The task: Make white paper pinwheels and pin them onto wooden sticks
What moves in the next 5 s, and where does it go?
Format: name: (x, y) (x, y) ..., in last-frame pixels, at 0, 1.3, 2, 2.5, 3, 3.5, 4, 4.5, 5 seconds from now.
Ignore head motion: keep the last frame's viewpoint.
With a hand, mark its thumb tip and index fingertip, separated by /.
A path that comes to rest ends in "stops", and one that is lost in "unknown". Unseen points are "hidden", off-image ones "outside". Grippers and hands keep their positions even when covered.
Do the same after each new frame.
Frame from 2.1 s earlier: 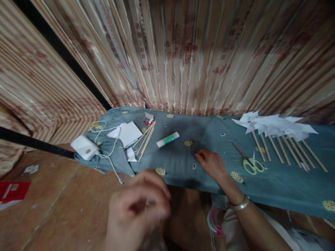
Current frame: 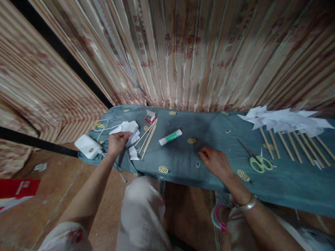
white paper square: (129, 129) (126, 132) (214, 161) (214, 157) (210, 156) (208, 155) stops
left hand: (131, 134)/(129, 138) (122, 132)/(122, 133) (204, 172)/(206, 171) (206, 169)/(208, 168) (199, 166)/(201, 160) (197, 165)/(201, 160) (209, 184)/(210, 166) stops
right hand: (201, 153)/(201, 155) (201, 153)/(201, 155) (233, 152)/(228, 150) (217, 168)/(214, 168) (214, 157)/(212, 159) (213, 154)/(210, 155) stops

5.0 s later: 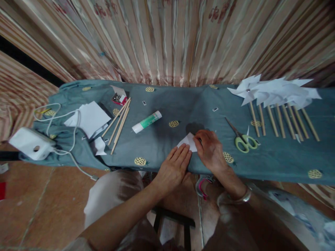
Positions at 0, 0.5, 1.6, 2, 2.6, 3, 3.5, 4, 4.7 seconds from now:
white paper square: (188, 144) (192, 144) (192, 145) (197, 146) (198, 145) (197, 151) (196, 151) (191, 150) (190, 149)
left hand: (190, 172)/(192, 153) (186, 171)/(190, 154) (179, 155)/(179, 140) (191, 151)/(201, 135) (190, 151)/(197, 152) (191, 158)/(193, 156) (189, 166)/(194, 161) (184, 162)/(185, 160) (181, 163)/(186, 158)
right hand: (194, 138)/(192, 139) (198, 148)/(203, 135) (195, 146)/(196, 140) (199, 148)/(197, 149) (207, 158)/(200, 151) (211, 159)/(200, 156) (208, 158)/(204, 159) (198, 146)/(195, 148) (193, 143)/(192, 145)

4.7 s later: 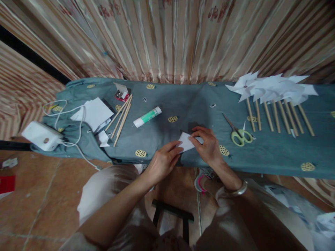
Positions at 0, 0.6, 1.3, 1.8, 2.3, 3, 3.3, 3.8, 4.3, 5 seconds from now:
white paper square: (187, 142) (186, 142) (190, 141) (192, 141) (189, 142) (188, 142) (188, 142) (185, 145) (185, 131) (194, 146)
left hand: (178, 155)/(183, 150) (178, 154)/(183, 150) (193, 165)/(189, 141) (189, 164)/(187, 141) (181, 168)/(182, 146) (174, 165)/(178, 147) (173, 159)/(174, 148) (178, 143)/(179, 136) (182, 136)/(173, 121) (186, 128)/(182, 133)
right hand: (191, 137)/(190, 139) (191, 137)/(191, 136) (191, 137)/(190, 132) (204, 138)/(208, 127) (197, 141)/(206, 126) (204, 139)/(211, 126) (208, 137)/(207, 128) (196, 142)/(193, 141) (197, 133)/(199, 131) (195, 136)/(194, 137)

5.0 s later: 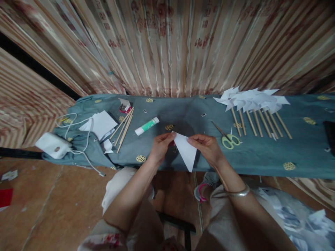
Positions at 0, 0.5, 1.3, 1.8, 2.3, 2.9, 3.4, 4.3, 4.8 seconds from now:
white paper square: (186, 149) (191, 146) (188, 140) (184, 141) (184, 142) (184, 142) (185, 143) (188, 145) (191, 146)
green-handled scissors: (227, 137) (227, 137) (211, 137) (207, 153) (206, 155) (205, 155) (206, 155) (208, 156) (209, 156)
left hand: (179, 134)/(177, 139) (194, 141)/(192, 140) (192, 134)/(189, 135) (190, 134)/(187, 135) (190, 135)/(187, 136) (190, 135)/(188, 136) (192, 136)/(189, 137) (195, 138)/(191, 139) (199, 140)/(196, 141)
right hand: (186, 140)/(187, 142) (205, 133)/(201, 136) (212, 141)/(210, 137) (208, 155)/(196, 154) (206, 160)/(196, 156) (204, 159)/(195, 156) (205, 159)/(195, 157) (203, 160)/(197, 158) (205, 159)/(199, 160)

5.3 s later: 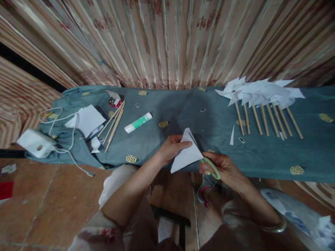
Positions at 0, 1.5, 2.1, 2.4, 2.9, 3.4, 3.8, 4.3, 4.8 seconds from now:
white paper square: (187, 152) (193, 145) (181, 137) (179, 139) (180, 141) (181, 144) (176, 138) (178, 134) (175, 125)
green-handled scissors: (205, 160) (226, 144) (230, 132) (230, 134) (229, 135) (229, 135) (228, 133) (225, 132) (201, 124)
left hand: (196, 145)/(193, 146) (199, 138)/(197, 140) (182, 129)/(181, 127) (173, 122)/(178, 127) (175, 132)/(179, 128) (177, 133)/(177, 139) (172, 133)/(171, 131) (171, 130)/(170, 131) (169, 122)/(167, 128)
right hand: (198, 167)/(196, 165) (215, 147)/(217, 144) (229, 139)/(239, 130) (229, 133)/(233, 128) (187, 135)/(186, 132) (200, 131)/(197, 127) (229, 135)/(230, 132) (226, 134)/(229, 132) (194, 127)/(195, 124)

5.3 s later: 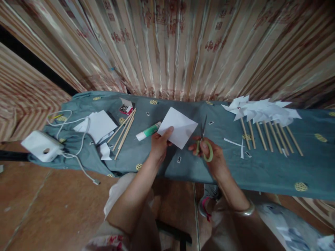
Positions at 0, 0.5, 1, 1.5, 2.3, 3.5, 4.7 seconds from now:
green-handled scissors: (203, 141) (185, 159) (183, 158) (183, 158) (182, 159) (183, 158) (185, 157)
left hand: (176, 127)/(173, 131) (172, 124)/(170, 126) (171, 125)/(170, 126) (170, 124)/(170, 126) (170, 124)/(170, 127) (172, 126)/(172, 129) (176, 128)/(175, 131)
right hand: (198, 142)/(192, 141) (184, 164)/(177, 160) (180, 165)/(177, 158) (180, 164)/(177, 158) (178, 165)/(177, 159) (180, 164)/(179, 159) (181, 164)/(181, 158)

